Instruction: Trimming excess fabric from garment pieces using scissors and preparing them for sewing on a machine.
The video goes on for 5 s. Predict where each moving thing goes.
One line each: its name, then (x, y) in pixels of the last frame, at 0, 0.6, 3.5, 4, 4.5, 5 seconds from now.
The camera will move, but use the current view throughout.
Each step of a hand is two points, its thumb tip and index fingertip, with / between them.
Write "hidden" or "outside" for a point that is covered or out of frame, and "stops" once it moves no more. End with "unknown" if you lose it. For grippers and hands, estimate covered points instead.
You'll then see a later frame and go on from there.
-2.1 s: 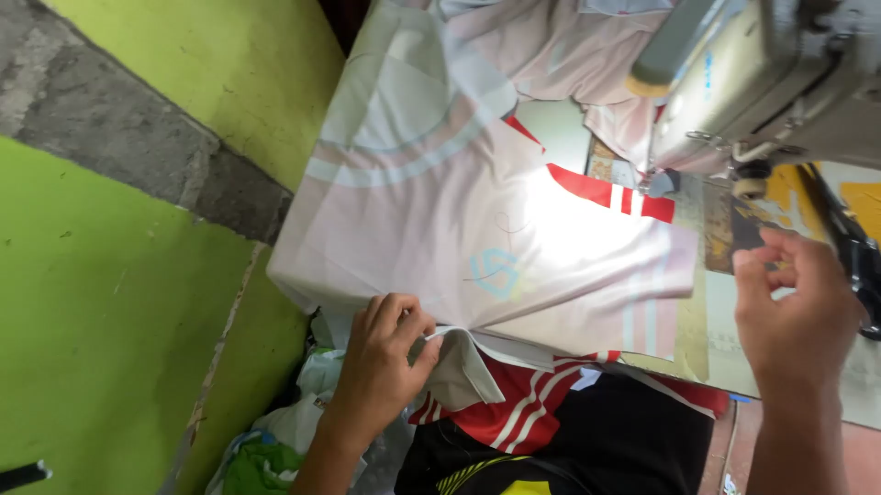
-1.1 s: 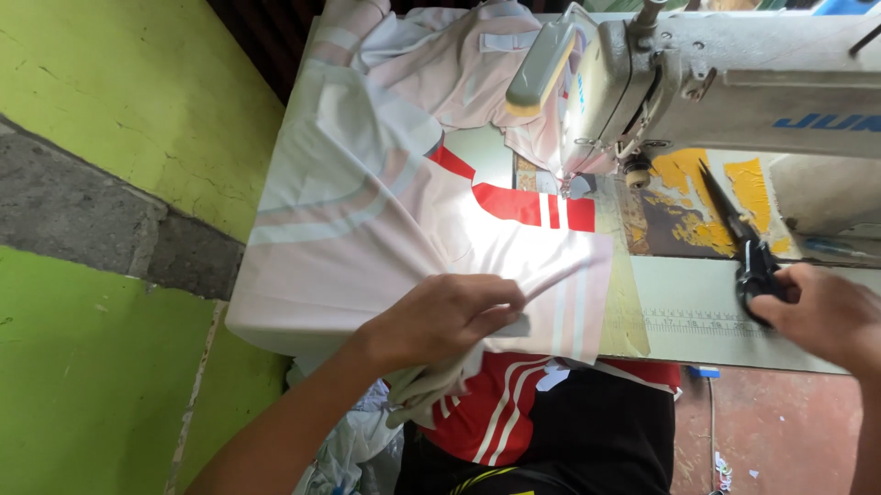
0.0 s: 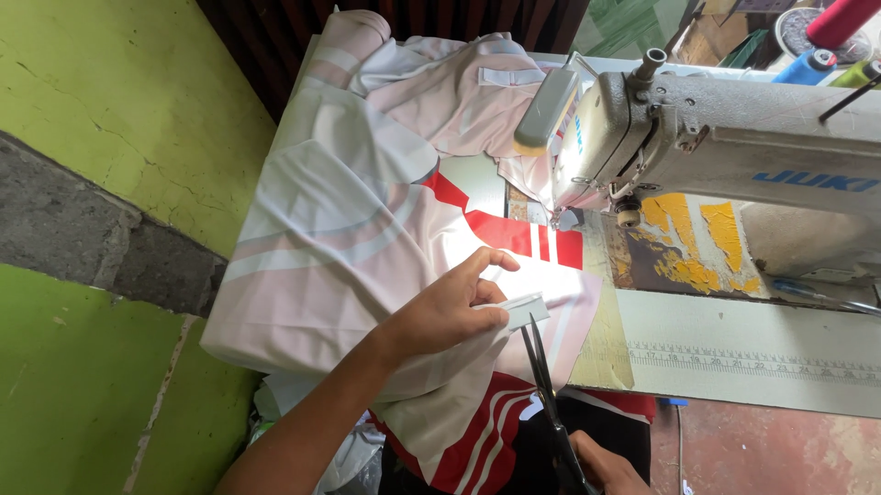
black-handled scissors: (549, 408) (541, 403) hidden hidden (534, 334) (511, 322)
pale pink and red striped jersey: (482, 323) (478, 327) (473, 302) stops
left hand: (500, 317)/(515, 279) (497, 320)/(509, 280) (472, 227)/(476, 225) (483, 212)/(481, 212) (488, 193)/(489, 191) (468, 187)/(477, 164)
right hand: (546, 474)/(562, 471) (551, 472)/(539, 450) unknown

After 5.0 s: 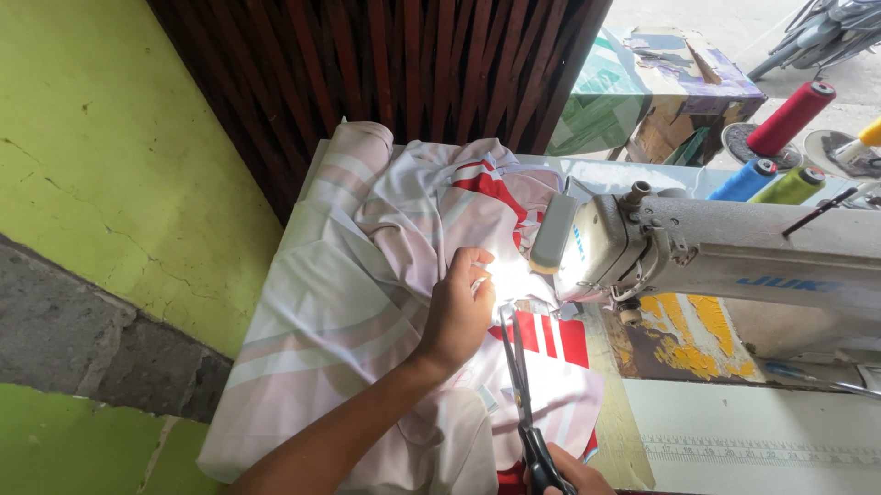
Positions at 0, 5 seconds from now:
left hand: (479, 286)/(487, 265) (496, 195)/(497, 203)

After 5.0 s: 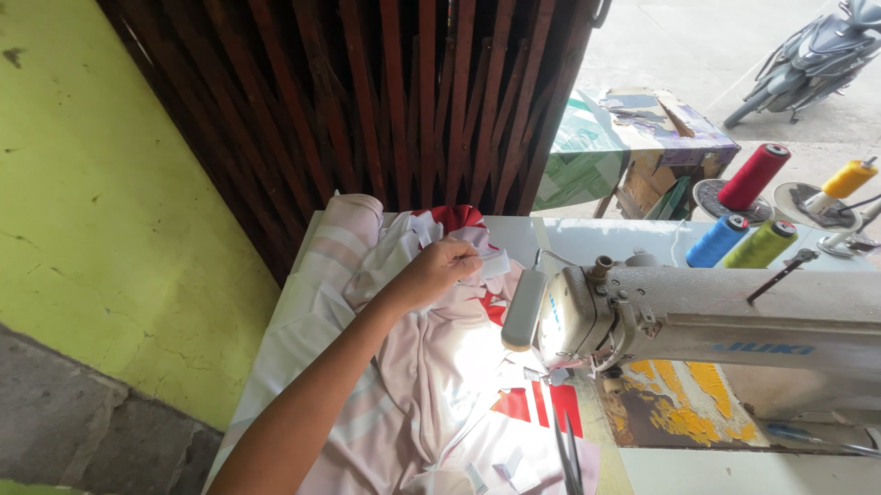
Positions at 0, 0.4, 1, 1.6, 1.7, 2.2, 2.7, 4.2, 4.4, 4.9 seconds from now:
black-handled scissors: hidden (527, 400) (508, 363) (507, 356) (508, 358) (569, 465) (739, 429) (746, 433) stops
pale pink and red striped jersey: (475, 454) (475, 454) (475, 454) (475, 454) (475, 454) (475, 454) (475, 454) outside (505, 489) (502, 483)
left hand: (477, 267)/(479, 273) (461, 263)/(451, 281) (462, 268)/(455, 284) (465, 274)/(458, 291) (466, 273)/(454, 292) (412, 235)/(415, 224) (520, 384)/(524, 386) (577, 478)/(580, 468) (573, 492)/(567, 493) (542, 394)/(543, 396)

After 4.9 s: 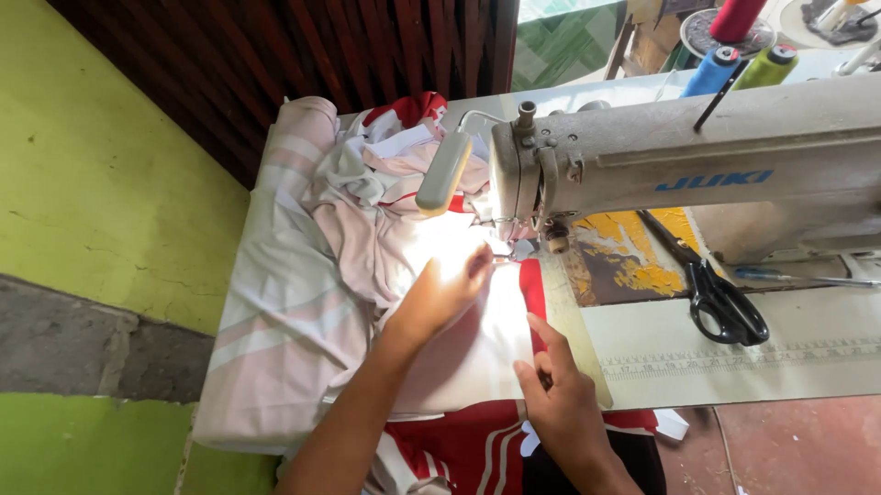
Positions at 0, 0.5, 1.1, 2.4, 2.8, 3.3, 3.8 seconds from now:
left hand: (487, 263)/(490, 266) (504, 260)/(501, 267) (496, 278)/(491, 283) (510, 308)/(515, 275) stops
right hand: (522, 367)/(530, 319) (540, 354)/(538, 328) (531, 383)/(525, 356) (662, 336)/(663, 314) (727, 316)/(729, 302) (807, 272)/(841, 247) (773, 279)/(778, 274)

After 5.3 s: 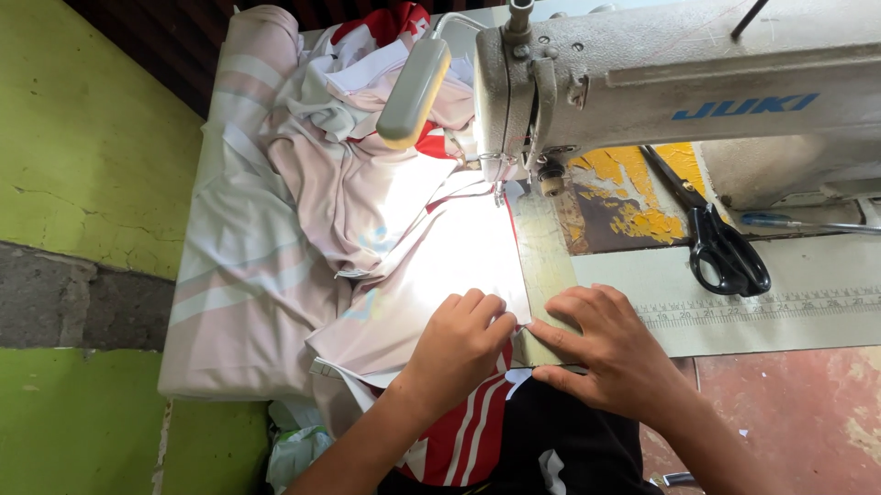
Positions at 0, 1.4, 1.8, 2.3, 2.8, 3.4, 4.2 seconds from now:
pale pink and red striped jersey: (434, 302) (428, 299) (431, 301) (432, 292) (423, 276) (413, 266) (420, 241)
left hand: (499, 315)/(498, 332) (508, 329)/(504, 283) (509, 326)/(502, 282) (505, 301)/(495, 261) (499, 284)/(484, 246) (492, 246)/(485, 208) (486, 203)/(479, 172)
right hand: (535, 374)/(534, 326) (526, 376)/(516, 328) (526, 369)/(516, 327) (521, 341)/(513, 305) (518, 320)/(511, 288) (510, 275)/(507, 250) (571, 261)/(565, 222)

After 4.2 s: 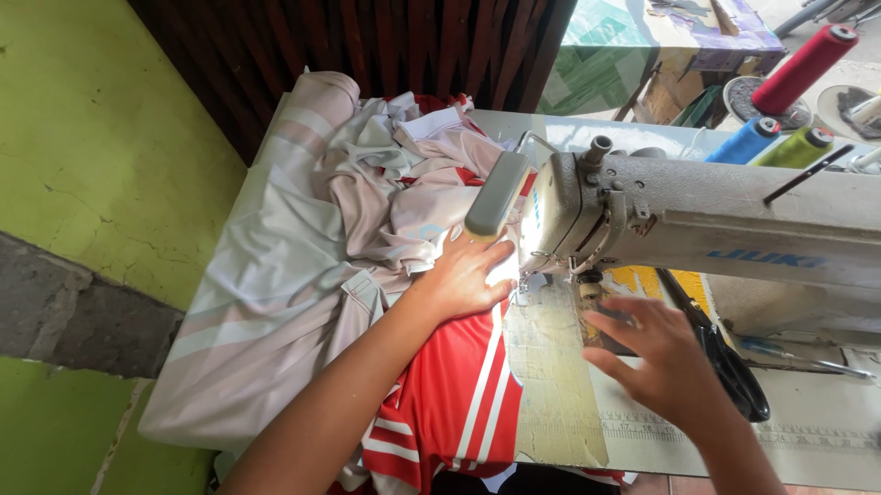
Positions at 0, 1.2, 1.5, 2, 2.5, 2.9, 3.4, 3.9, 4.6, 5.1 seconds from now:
pale pink and red striped jersey: (440, 309) (424, 345) (434, 362) (454, 338) (470, 319) (457, 372) (452, 366) (458, 370) (433, 336) (429, 326)
left hand: (511, 285)/(507, 255) (503, 308)/(497, 294) (360, 437)/(405, 433) unknown
right hand: (590, 357)/(587, 318) (524, 460)/(513, 423) (552, 461)/(553, 424) unknown

